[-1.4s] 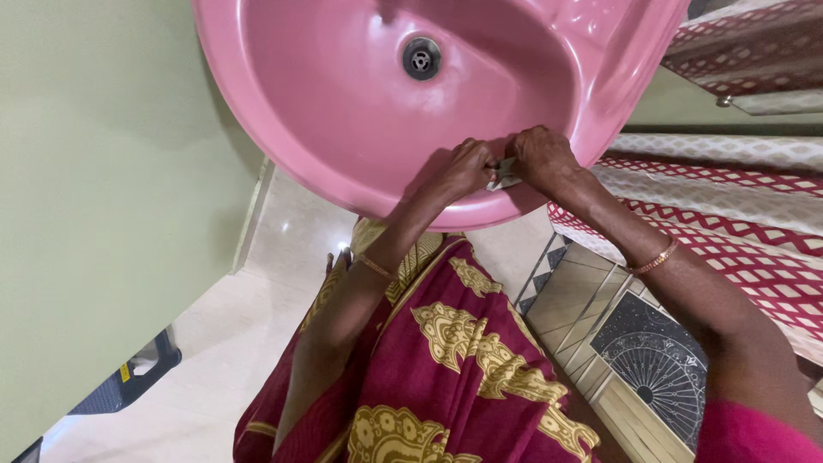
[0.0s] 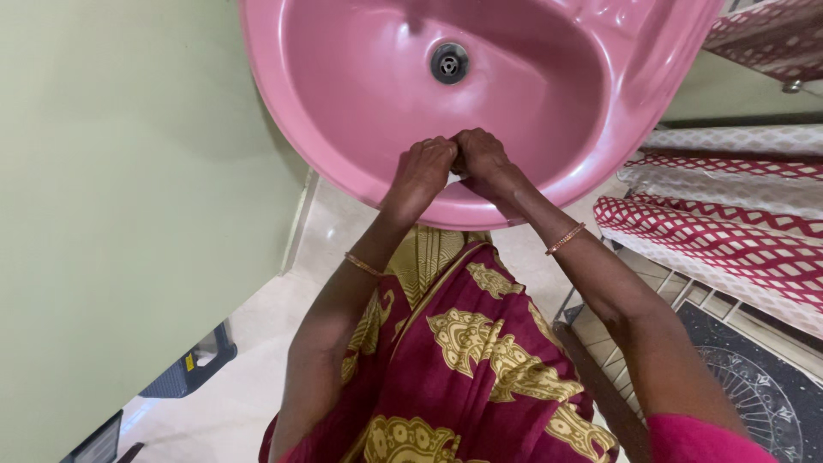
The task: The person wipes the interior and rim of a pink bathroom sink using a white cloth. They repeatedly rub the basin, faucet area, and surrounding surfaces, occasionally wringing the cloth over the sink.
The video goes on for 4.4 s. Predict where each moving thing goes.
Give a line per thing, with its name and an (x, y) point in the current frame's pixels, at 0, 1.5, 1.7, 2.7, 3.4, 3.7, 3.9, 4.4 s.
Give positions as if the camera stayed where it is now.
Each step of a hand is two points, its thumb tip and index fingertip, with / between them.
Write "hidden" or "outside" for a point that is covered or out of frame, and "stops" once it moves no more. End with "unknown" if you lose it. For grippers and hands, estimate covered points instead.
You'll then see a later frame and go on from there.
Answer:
small white cloth: hidden (415, 109) (418, 111) (396, 50) (387, 108) (378, 61) (375, 40) (371, 98)
left hand: (445, 157)/(448, 159) (428, 148)/(418, 107) (424, 152)/(416, 114) (400, 93)/(391, 56) (399, 147)/(388, 111) (387, 93)/(376, 55) (382, 76)/(374, 42) (383, 132)/(370, 99)
right hand: (458, 170)/(456, 164) (439, 140)/(423, 101) (431, 147)/(421, 107) (403, 93)/(396, 51) (405, 141)/(393, 105) (394, 95)/(381, 54) (394, 86)/(380, 41) (388, 140)/(374, 101)

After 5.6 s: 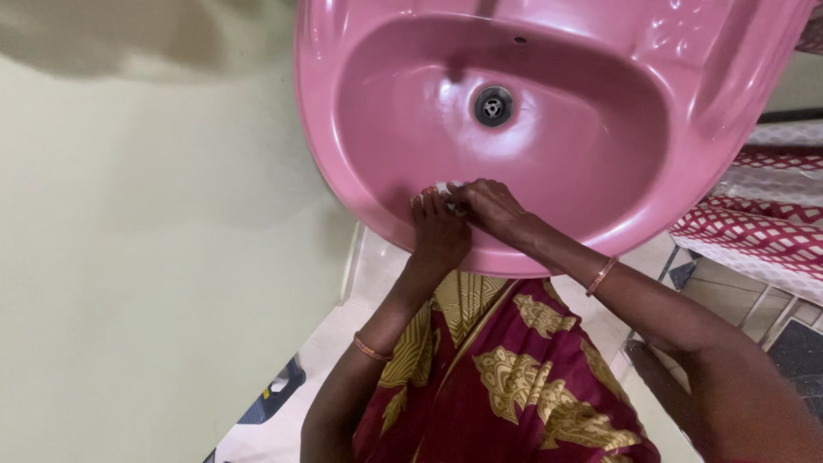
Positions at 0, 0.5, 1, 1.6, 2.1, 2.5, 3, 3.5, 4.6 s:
small white cloth: (446, 194) (448, 123) (485, 192) (499, 160) (517, 126) (560, 158) (552, 232) (520, 213) (461, 189)
left hand: (460, 221)/(446, 192) (463, 159)/(446, 130) (506, 221)/(491, 215) (524, 186)/(505, 156) (557, 163)/(541, 143) (551, 178)/(549, 175) (539, 245)/(538, 243) (521, 197)/(506, 209) (492, 203)/(455, 204)
right hand: (461, 208)/(450, 203) (457, 137)/(448, 130) (504, 199)/(495, 195) (516, 158)/(512, 147) (530, 113)/(533, 102) (575, 139)/(572, 129) (561, 227)/(552, 212) (523, 219)/(523, 205) (462, 193)/(459, 175)

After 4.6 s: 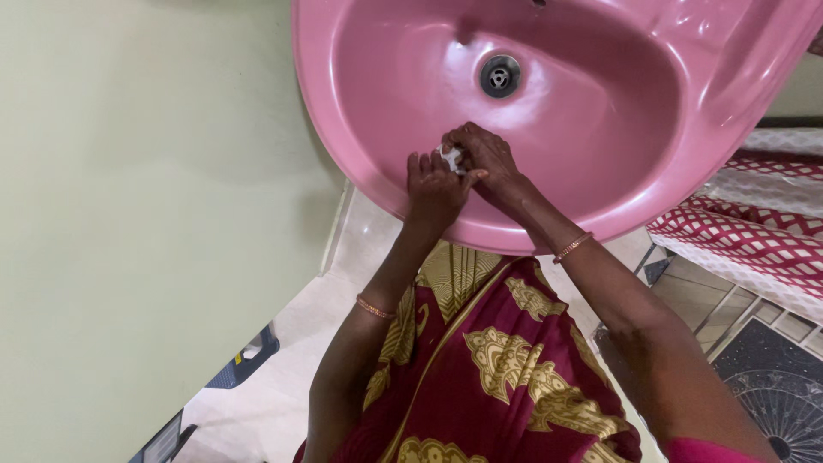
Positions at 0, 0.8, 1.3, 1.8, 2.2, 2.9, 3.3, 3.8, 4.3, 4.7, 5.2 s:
small white cloth: (453, 158) (404, 169) (346, 123) (318, 80) (314, 111) (344, 143) (419, 193) (363, 165) (461, 200) (519, 233) (688, 187)
left hand: (483, 175)/(444, 175) (444, 200)/(396, 157) (386, 162)/(342, 123) (353, 116)/(315, 70) (336, 148)/(304, 103) (366, 178)/(331, 135) (449, 236)/(408, 194) (395, 196)/(356, 164) (475, 248)/(449, 209) (510, 263)/(510, 231) (632, 210)/(671, 177)
right hand: (453, 163)/(451, 143) (409, 167)/(398, 143) (362, 117)/(353, 118) (338, 85)/(323, 73) (341, 118)/(321, 103) (374, 149)/(343, 140) (438, 212)/(419, 193) (383, 188)/(361, 169) (484, 222)/(463, 211) (531, 262)/(522, 245) (687, 209)/(686, 192)

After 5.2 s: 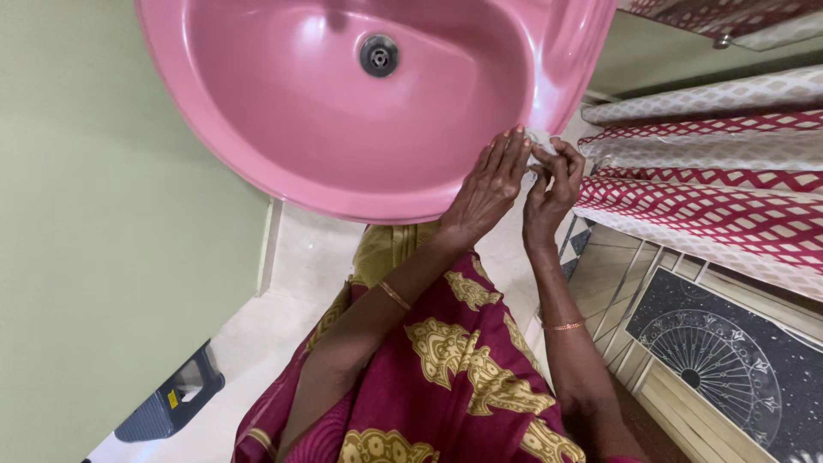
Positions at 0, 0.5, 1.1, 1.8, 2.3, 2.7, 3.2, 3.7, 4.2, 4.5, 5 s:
small white cloth: (536, 148) (538, 159) (531, 141) (627, 11) outside outside (601, 39) outside outside outside outside
left hand: (499, 177)/(522, 141) (510, 182)/(531, 151) (502, 165)/(514, 135) (591, 76)/(614, 12) outside (610, 49)/outside (564, 87)/(586, 40) (505, 9)/outside outside outside outside
right hand: (540, 168)/(533, 153) (549, 181)/(545, 162) (541, 169)/(535, 138) (645, 44)/(645, 1) outside (662, 7)/outside (605, 68)/(605, 43) outside outside outside outside

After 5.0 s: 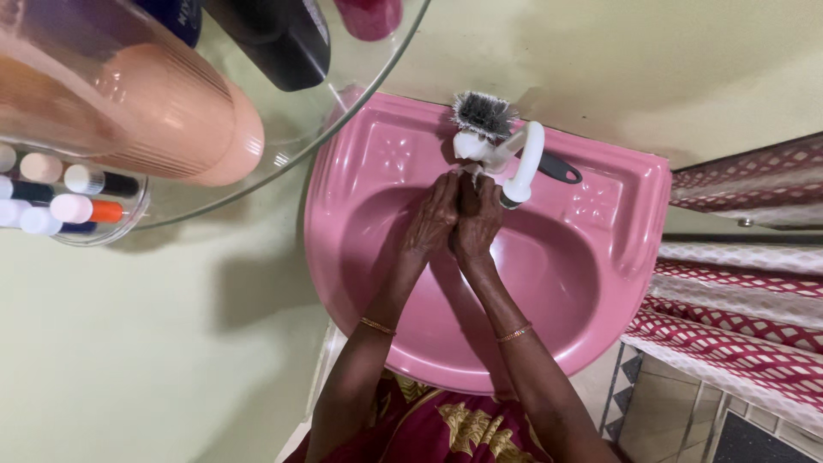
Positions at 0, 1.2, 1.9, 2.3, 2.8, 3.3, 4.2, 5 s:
small white cloth: (471, 172) (344, 141) (323, 136) (311, 134) (317, 147) (305, 177) (286, 225) (332, 172)
left hand: (449, 208)/(454, 181) (341, 180)/(337, 148) (317, 132)/(312, 117) (313, 167)/(313, 159) (311, 178)/(303, 153) (310, 163)/(308, 154) (281, 267)/(285, 265) (327, 169)/(323, 155)
right hand: (464, 191)/(469, 171) (359, 170)/(345, 144) (325, 125)/(332, 110) (302, 135)/(308, 119) (312, 161)/(314, 143) (294, 167)/(298, 146) (284, 254)/(278, 242) (342, 169)/(343, 157)

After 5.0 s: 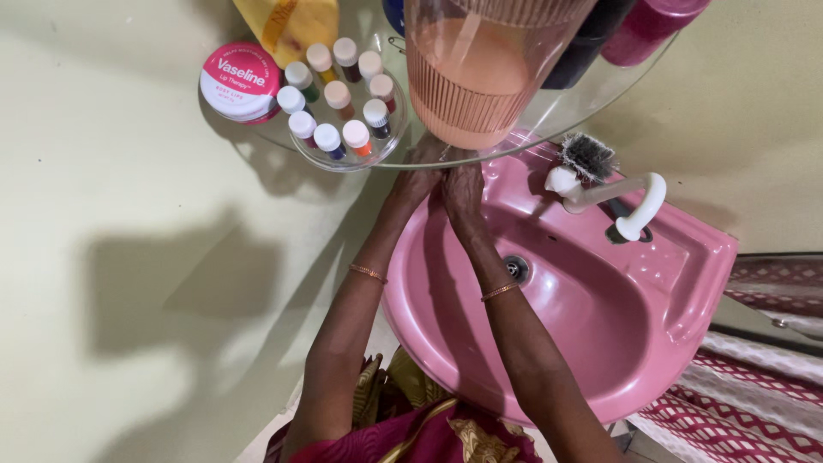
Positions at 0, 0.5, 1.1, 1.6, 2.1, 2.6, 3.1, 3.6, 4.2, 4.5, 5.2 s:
small white cloth: (445, 157) (436, 163) (414, 221) hidden hidden hidden hidden (448, 296) (449, 333) (438, 370) (431, 346)
left hand: (446, 152)/(447, 138) (421, 187)/(431, 162) (395, 257)/(404, 224) (429, 311)/(413, 266) (434, 333)/(418, 279) (430, 347)/(418, 293) (440, 363)/(418, 312) (477, 331)/(455, 297) (479, 363)/(444, 338) (476, 411)/(438, 378) (455, 404)/(425, 347)
right hand: (452, 157)/(456, 147) (430, 193)/(444, 162) (411, 252)/(413, 221) (416, 313)/(423, 269) (415, 326)/(430, 285) (422, 349)/(429, 298) (422, 350)/(420, 319) (444, 339)/(454, 301) (443, 365)/(447, 337) (449, 414)/(446, 380) (442, 376)/(437, 354)

